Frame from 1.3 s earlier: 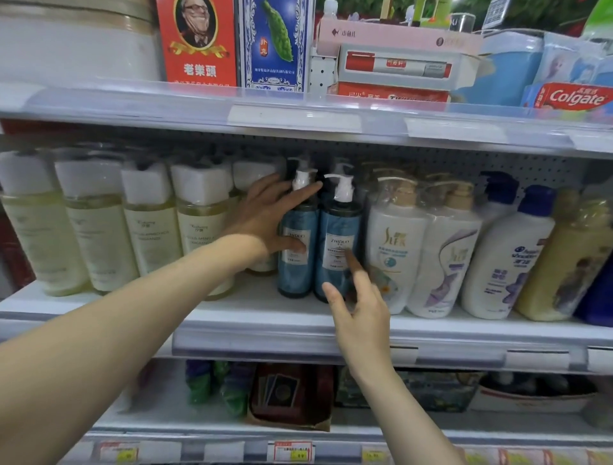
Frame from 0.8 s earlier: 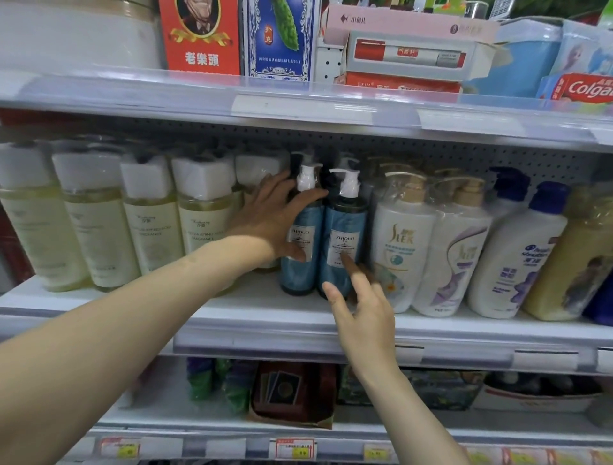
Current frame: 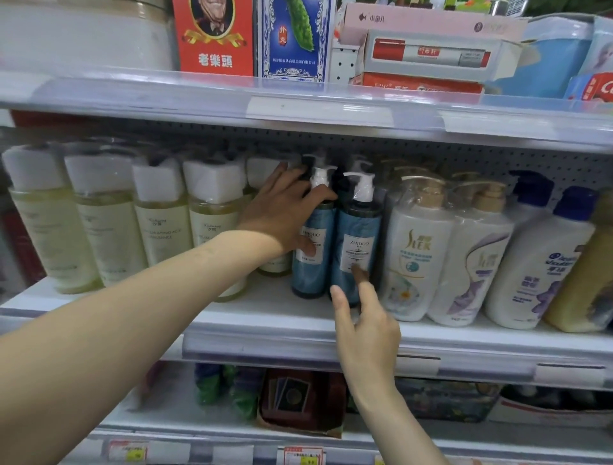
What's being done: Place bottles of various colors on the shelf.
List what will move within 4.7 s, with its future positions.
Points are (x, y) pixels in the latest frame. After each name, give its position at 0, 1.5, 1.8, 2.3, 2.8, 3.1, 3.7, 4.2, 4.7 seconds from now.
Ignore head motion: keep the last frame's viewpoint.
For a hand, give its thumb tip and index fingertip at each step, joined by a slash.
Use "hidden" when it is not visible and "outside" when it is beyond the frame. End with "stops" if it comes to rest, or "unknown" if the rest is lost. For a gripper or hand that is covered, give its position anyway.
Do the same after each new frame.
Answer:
teal pump bottle: (314, 244) (329, 238) (347, 226) stops
teal pump bottle: (354, 247) (368, 256) stops
white SLEK bottle with blue flower: (415, 256) (415, 256) (415, 256) (417, 265) (418, 260) (417, 262) (407, 253) (402, 245) (404, 246)
white SLEK bottle with purple swirl: (471, 261) (471, 261) (471, 261) (466, 266) (459, 262) (459, 264) (450, 254) (445, 247) (452, 248)
left hand: (315, 247)/(332, 190) (345, 245)/(339, 168) (421, 245)/(412, 153) (440, 254)/(428, 171) (429, 261)/(416, 173) (425, 260)/(416, 175) (417, 249)/(410, 162) (413, 242)/(407, 161) (415, 245)/(408, 167)
right hand: (336, 287)/(348, 273) (411, 279)/(404, 266) (473, 252)/(513, 219) (459, 238)/(481, 167) (466, 249)/(455, 172) (464, 249)/(459, 176) (450, 242)/(449, 174) (446, 235)/(441, 173) (448, 194)/(444, 167)

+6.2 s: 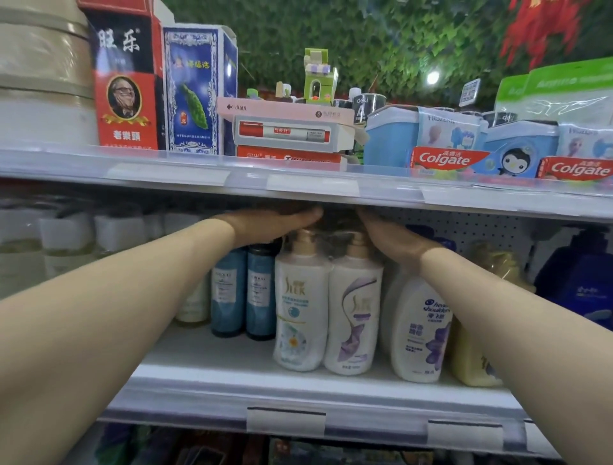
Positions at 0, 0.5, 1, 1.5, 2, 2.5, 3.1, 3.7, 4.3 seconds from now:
white SLEK bottle with blue flower: (301, 305) (301, 305) (301, 305) (301, 305) (301, 305) (299, 305) (304, 305) (437, 316) (437, 316)
white SLEK bottle with purple swirl: (353, 309) (353, 309) (353, 309) (353, 309) (353, 309) (352, 308) (354, 306) (378, 322) (378, 322)

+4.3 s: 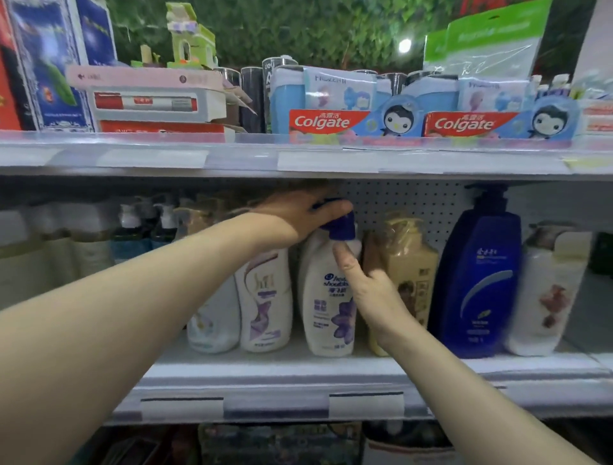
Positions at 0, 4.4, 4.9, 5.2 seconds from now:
right hand: (336, 246)/(337, 278) (312, 286)/(318, 278) (307, 309)/(323, 277) (313, 305)/(324, 278)

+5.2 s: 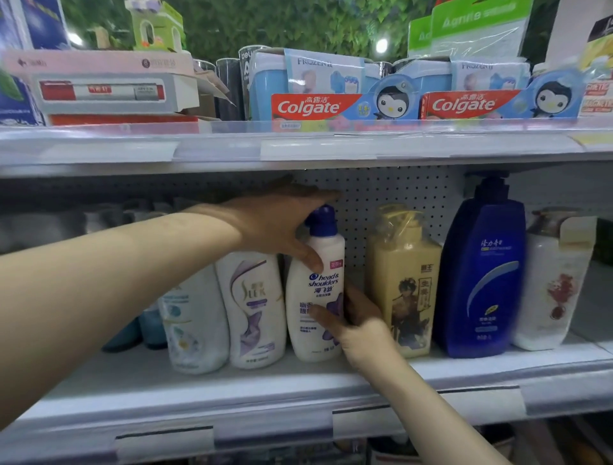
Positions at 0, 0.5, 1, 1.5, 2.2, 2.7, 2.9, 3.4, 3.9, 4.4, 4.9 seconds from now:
yellow pump bottle: (404, 290) (404, 290) (404, 290) (412, 293) (409, 291) (406, 293) (396, 293) (393, 294) stops
left hand: (323, 271)/(340, 192) (321, 268)/(339, 193) (359, 275)/(367, 187) (418, 273)/(413, 189) (395, 278)/(403, 203) (386, 280)/(398, 201) (372, 279)/(390, 200) (371, 274)/(393, 203) (376, 288)/(394, 193) (371, 282)/(391, 194) (374, 283)/(389, 198)
right hand: (308, 311)/(318, 282) (310, 311)/(321, 282) (392, 302)/(406, 281) (457, 286)/(435, 301) (470, 283)/(436, 306) (450, 282)/(420, 301) (435, 286)/(406, 304) (425, 262)/(389, 297) (415, 268)/(401, 271) (404, 274)/(390, 268) (411, 276)/(386, 267)

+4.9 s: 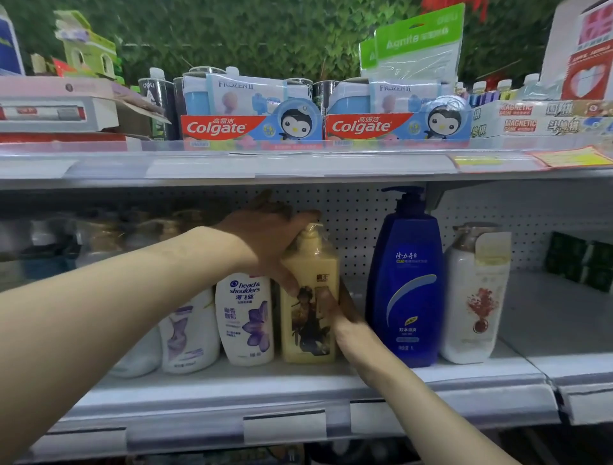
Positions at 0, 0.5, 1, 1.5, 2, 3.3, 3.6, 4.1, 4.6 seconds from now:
yellow pump bottle: (309, 301) (308, 299) (307, 298) (321, 289) stops
large dark blue pump bottle: (405, 284) (405, 284) (405, 284) (405, 284) (403, 284) (377, 288) stops
white bottle with red flower: (475, 297) (475, 297) (475, 297) (475, 297) (475, 297) (475, 297) (472, 297) (450, 293) (440, 291)
left hand: (297, 293)/(317, 211) (299, 287)/(315, 211) (295, 287)/(311, 215) (390, 274)/(386, 181) (411, 268)/(410, 179) (438, 258)/(405, 187) (499, 282)/(484, 208) (449, 271)/(448, 219) (395, 316)/(412, 221)
right hand: (321, 287)/(323, 277) (310, 316)/(320, 281) (306, 313)/(321, 277) (402, 296)/(408, 270) (407, 304)/(436, 303) (492, 312)/(523, 292) (470, 326)/(482, 301) (437, 317)/(457, 301) (433, 321)/(452, 294)

